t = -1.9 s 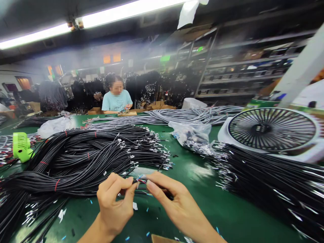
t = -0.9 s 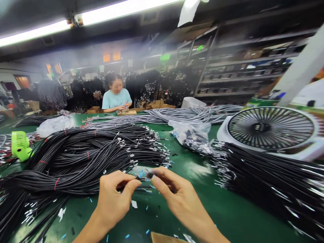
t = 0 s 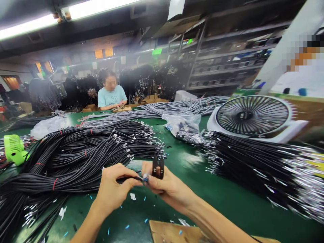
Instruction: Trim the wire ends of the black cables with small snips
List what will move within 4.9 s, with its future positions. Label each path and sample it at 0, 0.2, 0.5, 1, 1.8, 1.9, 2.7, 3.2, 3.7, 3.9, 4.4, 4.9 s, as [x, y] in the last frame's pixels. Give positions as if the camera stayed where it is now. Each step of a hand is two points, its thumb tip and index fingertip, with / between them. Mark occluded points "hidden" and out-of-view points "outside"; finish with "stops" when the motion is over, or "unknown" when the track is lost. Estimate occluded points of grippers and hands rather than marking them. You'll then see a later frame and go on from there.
small black snips: [158, 167] [163, 180] [163, 165] [203, 152] [160, 166] [164, 169] [165, 170] [169, 176] [166, 180] [167, 182] [168, 179] [171, 175]
black cable with colored wire ends: [139, 178] [138, 176] [134, 178] [134, 175] [138, 176] [136, 176] [135, 172] [137, 172] [139, 175] [140, 176] [141, 179] [139, 177]
left hand: [136, 177]/[139, 182] [136, 178]/[140, 191] [135, 176]/[141, 191] [136, 177]/[137, 185] [136, 175]/[141, 185] [136, 174]/[140, 179] [136, 172]/[138, 179] [139, 175]/[142, 181] [140, 176]/[140, 182] [141, 177]/[143, 183] [143, 181]/[140, 186] [141, 177]/[137, 184]
right hand: [145, 172]/[153, 181] [143, 171]/[148, 182] [143, 164]/[152, 174] [171, 144]/[167, 154] [146, 171]/[153, 178] [142, 168]/[153, 173] [145, 163]/[151, 175] [150, 169]/[148, 178] [147, 170]/[147, 182] [150, 174]/[146, 180] [146, 177]/[149, 187] [148, 173]/[147, 180]

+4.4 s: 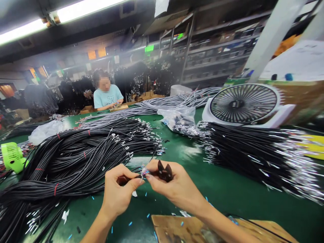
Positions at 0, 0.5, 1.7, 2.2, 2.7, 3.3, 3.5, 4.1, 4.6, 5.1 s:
small black snips: [165, 173] [168, 169] [165, 181] [165, 176] [159, 197] [162, 178] [161, 192] [163, 177] [159, 174] [162, 180]
black cable with colored wire ends: [139, 176] [137, 174] [137, 174] [136, 173] [140, 177] [136, 175] [139, 177] [139, 177] [131, 175] [132, 175]
left hand: [142, 178]/[139, 183] [140, 174]/[136, 181] [136, 173]/[138, 182] [136, 172]/[137, 179] [137, 177]/[141, 190] [135, 175]/[137, 185] [136, 177]/[142, 188] [142, 178]/[143, 184] [132, 175]/[135, 180] [132, 175]/[136, 180]
right hand: [144, 174]/[147, 183] [145, 170]/[145, 176] [150, 173]/[142, 174] [146, 171]/[144, 176] [152, 181]/[143, 182] [149, 173]/[144, 177] [152, 178]/[146, 185] [148, 173]/[148, 180] [144, 170]/[134, 165] [142, 173]/[133, 175]

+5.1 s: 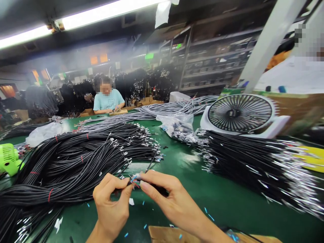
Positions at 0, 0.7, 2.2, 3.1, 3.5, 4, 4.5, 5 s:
small black snips: [159, 189] [159, 189] [158, 176] [169, 170] [163, 178] [163, 175] [156, 170] [164, 170]
black cable with colored wire ends: [129, 182] [130, 184] [135, 182] [134, 180] [137, 183] [138, 185] [137, 183] [139, 186]
left hand: [129, 182]/[133, 188] [128, 184]/[134, 190] [132, 179]/[139, 186] [132, 180]/[137, 186] [135, 182]/[139, 188] [137, 185]/[141, 188] [137, 185]/[139, 194] [141, 186]/[140, 195]
right hand: [139, 180]/[130, 182] [138, 181]/[131, 184] [138, 177]/[149, 184] [157, 158]/[158, 169] [139, 173]/[151, 183] [140, 180]/[149, 187] [140, 178]/[147, 181] [148, 164]/[156, 168]

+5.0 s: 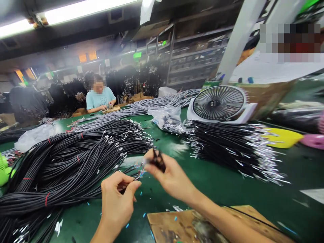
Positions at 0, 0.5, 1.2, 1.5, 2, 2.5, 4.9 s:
small black snips: [158, 161] [160, 169] [160, 174] [159, 175] [155, 176] [157, 174] [148, 170]
left hand: [138, 178]/[138, 187] [135, 176]/[136, 184] [135, 175]/[138, 185] [136, 175]/[139, 185] [135, 174]/[139, 186] [136, 172]/[139, 188] unknown
right hand: [143, 157]/[150, 160] [139, 166]/[148, 180] [141, 170]/[139, 176] [142, 170]/[141, 177] [140, 174]/[142, 183] [138, 173]/[146, 186] [142, 173]/[137, 174]

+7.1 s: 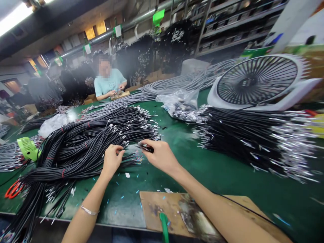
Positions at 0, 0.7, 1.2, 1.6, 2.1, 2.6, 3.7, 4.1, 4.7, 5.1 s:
small black snips: [147, 148] [141, 167] [141, 155] [141, 154] [142, 156] [147, 151] [145, 158] [146, 158] [148, 147] [145, 155]
black cable with colored wire ends: [123, 148] [122, 152] [127, 155] [124, 152] [125, 154] [126, 153] [129, 165] [129, 157] stops
left hand: [124, 151]/[125, 150] [127, 153]/[129, 146] [127, 156]/[131, 159] [125, 153]/[129, 156] [127, 155]/[130, 156] [128, 154]/[131, 160] [136, 163]/[130, 176] [130, 158]/[130, 169] [130, 158]/[131, 168] [131, 157]/[133, 160]
right hand: [144, 149]/[136, 145] [139, 165]/[133, 169] [131, 153]/[130, 158] [129, 150]/[127, 150] [129, 151]/[128, 154] [132, 148]/[133, 153] [134, 153]/[133, 160] [133, 156]/[133, 160] [137, 147]/[137, 148] [135, 152]/[137, 160]

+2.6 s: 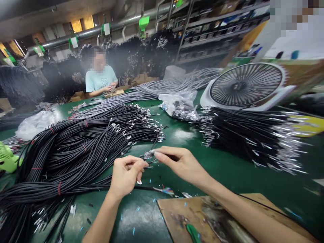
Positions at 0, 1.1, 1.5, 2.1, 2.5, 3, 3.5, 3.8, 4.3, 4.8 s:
small black snips: [171, 157] [167, 164] [170, 165] [165, 151] [166, 160] [175, 159] [174, 175] [173, 163] [176, 172] [176, 173]
black cable with colored wire ends: [142, 159] [148, 174] [146, 164] [145, 162] [144, 162] [148, 167] [148, 168] [141, 168] [145, 170] [145, 169]
left hand: [144, 161]/[148, 168] [158, 172]/[151, 188] [147, 165]/[149, 179] [148, 165]/[151, 178] [147, 163]/[150, 167] [152, 171]/[148, 181] [145, 166]/[148, 176] [140, 165]/[144, 175] [142, 167]/[146, 178] [144, 167]/[147, 178]
right hand: [152, 153]/[148, 158] [154, 159]/[151, 167] [153, 163]/[151, 167] [153, 150]/[150, 152] [153, 157]/[156, 167] [154, 163]/[169, 172] [159, 167]/[157, 179] [159, 164]/[146, 156] [157, 165]/[152, 179] [156, 165]/[144, 171]

